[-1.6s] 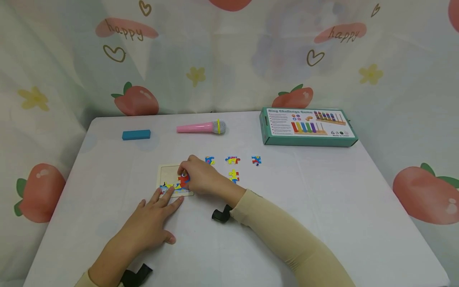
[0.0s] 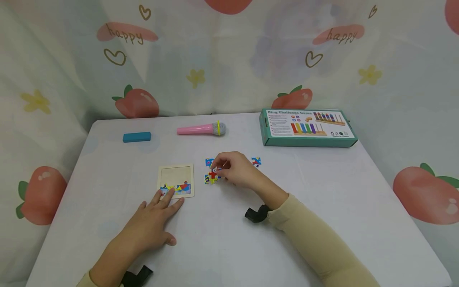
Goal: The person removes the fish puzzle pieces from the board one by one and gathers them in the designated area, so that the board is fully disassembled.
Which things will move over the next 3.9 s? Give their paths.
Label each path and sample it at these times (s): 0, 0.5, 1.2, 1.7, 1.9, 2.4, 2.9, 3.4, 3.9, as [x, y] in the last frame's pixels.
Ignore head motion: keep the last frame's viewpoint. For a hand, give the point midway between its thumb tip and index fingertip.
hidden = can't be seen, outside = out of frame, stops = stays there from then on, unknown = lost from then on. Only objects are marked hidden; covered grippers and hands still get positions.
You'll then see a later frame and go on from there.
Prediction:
red puzzle piece with blue edge: [214, 175] [248, 176] [258, 178] stops
right hand: [222, 172] [256, 173] [266, 174] [266, 174] [265, 174] [265, 175] [256, 169] [209, 179] [175, 182]

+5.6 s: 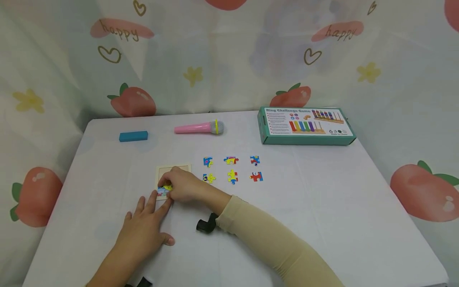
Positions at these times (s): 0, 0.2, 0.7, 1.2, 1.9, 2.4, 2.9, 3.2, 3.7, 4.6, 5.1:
light blue corner puzzle piece: [163, 191] [163, 191] [162, 188] [163, 189] [164, 186] [196, 176] [207, 196] [208, 198] stops
right hand: [172, 191] [172, 191] [171, 184] [171, 186] [175, 182] [204, 173] [216, 191] [217, 194] [218, 195] [194, 184] [180, 185]

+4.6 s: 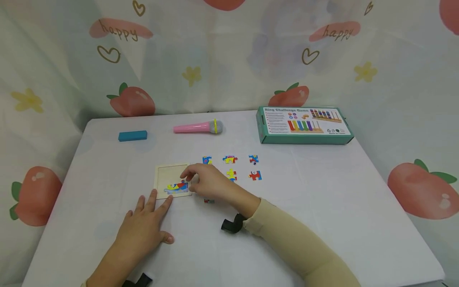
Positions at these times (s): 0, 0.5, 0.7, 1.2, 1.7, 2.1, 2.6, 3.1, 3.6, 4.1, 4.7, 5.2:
yellow and light blue puzzle piece: [172, 188] [171, 189] [171, 189] [171, 189] [171, 189] [170, 191] [189, 188] [226, 185] [232, 196] stops
right hand: [193, 183] [179, 184] [180, 187] [178, 189] [179, 184] [180, 187] [197, 183] [232, 182] [241, 191] [234, 184] [201, 184] [192, 184]

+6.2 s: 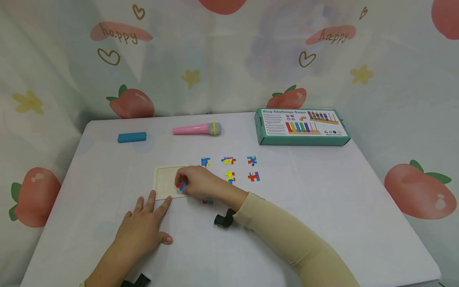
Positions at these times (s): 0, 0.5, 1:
red and blue corner puzzle piece: [181, 186] [185, 185] [214, 182]
right hand: [189, 188] [193, 185] [219, 183]

